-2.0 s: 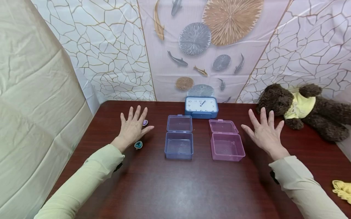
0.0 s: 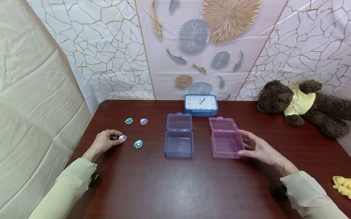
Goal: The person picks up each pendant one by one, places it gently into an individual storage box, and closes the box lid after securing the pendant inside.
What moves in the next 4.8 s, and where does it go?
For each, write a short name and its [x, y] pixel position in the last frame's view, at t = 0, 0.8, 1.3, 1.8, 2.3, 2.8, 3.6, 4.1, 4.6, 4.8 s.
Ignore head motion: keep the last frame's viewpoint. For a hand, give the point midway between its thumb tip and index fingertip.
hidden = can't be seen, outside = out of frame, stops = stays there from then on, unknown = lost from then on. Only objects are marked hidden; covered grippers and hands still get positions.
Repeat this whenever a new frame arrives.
purple teardrop pendant: [123, 138] [130, 125] [190, 119] [228, 137] [237, 145] [237, 148] [236, 152] [236, 154] stops
left hand: [127, 137] [136, 125] [193, 119] [230, 135] [237, 144] [238, 147] [238, 150] stops

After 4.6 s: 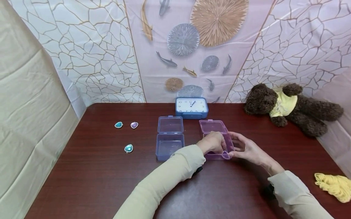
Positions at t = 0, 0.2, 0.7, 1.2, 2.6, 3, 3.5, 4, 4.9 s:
purple teardrop pendant: [134, 125] [134, 125] [134, 125] [134, 125] [137, 120] [170, 115] [213, 134] [220, 137] [226, 141]
left hand: [226, 151] [226, 151] [224, 136] [143, 116] [144, 118] [173, 115] [215, 132] [222, 137] [228, 141]

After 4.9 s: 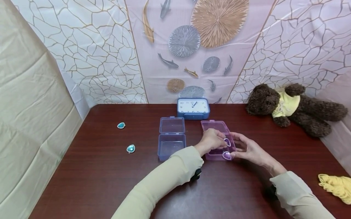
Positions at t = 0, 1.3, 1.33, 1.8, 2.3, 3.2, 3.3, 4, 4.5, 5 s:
left hand: [229, 142] [229, 144] [229, 144] [227, 145] [226, 144] [225, 145] [225, 144] [227, 134] [148, 128] [133, 142]

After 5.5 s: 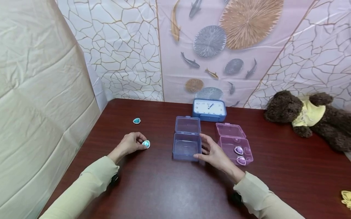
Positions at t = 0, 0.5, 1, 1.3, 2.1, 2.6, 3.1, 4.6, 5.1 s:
teal teardrop pendant: [146, 144] [155, 138] [186, 140] [192, 145] [194, 155] stops
teal teardrop pendant: [137, 121] [137, 121] [137, 121] [137, 121] [137, 121] [137, 121] [137, 121] [145, 122] [181, 134]
left hand: [150, 144] [160, 137] [188, 137] [194, 143] [197, 152] [197, 153] [190, 139] [149, 120] [184, 132]

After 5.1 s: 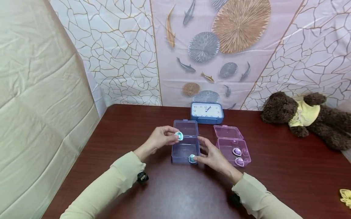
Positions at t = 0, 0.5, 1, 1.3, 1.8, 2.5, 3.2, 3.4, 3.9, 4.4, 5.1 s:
teal teardrop pendant: [179, 136] [190, 144] [192, 148] [192, 149] [192, 150] [192, 149] stops
left hand: [182, 135] [193, 143] [195, 147] [196, 147] [195, 147] [194, 145] [176, 126] [178, 126] [176, 138] [176, 141] [203, 125]
right hand: [198, 146] [198, 146] [198, 146] [197, 146] [198, 146] [197, 146] [199, 147] [199, 147] [201, 144] [198, 145] [238, 135]

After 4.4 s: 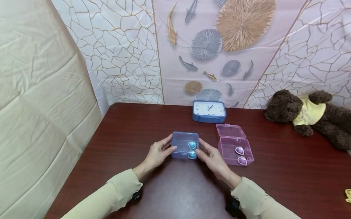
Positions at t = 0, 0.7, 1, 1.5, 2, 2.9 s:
left hand: [178, 140] [206, 124] [219, 126] [221, 128] [224, 126] [223, 137]
right hand: [200, 144] [241, 134] [254, 146] [250, 149] [247, 148] [252, 143]

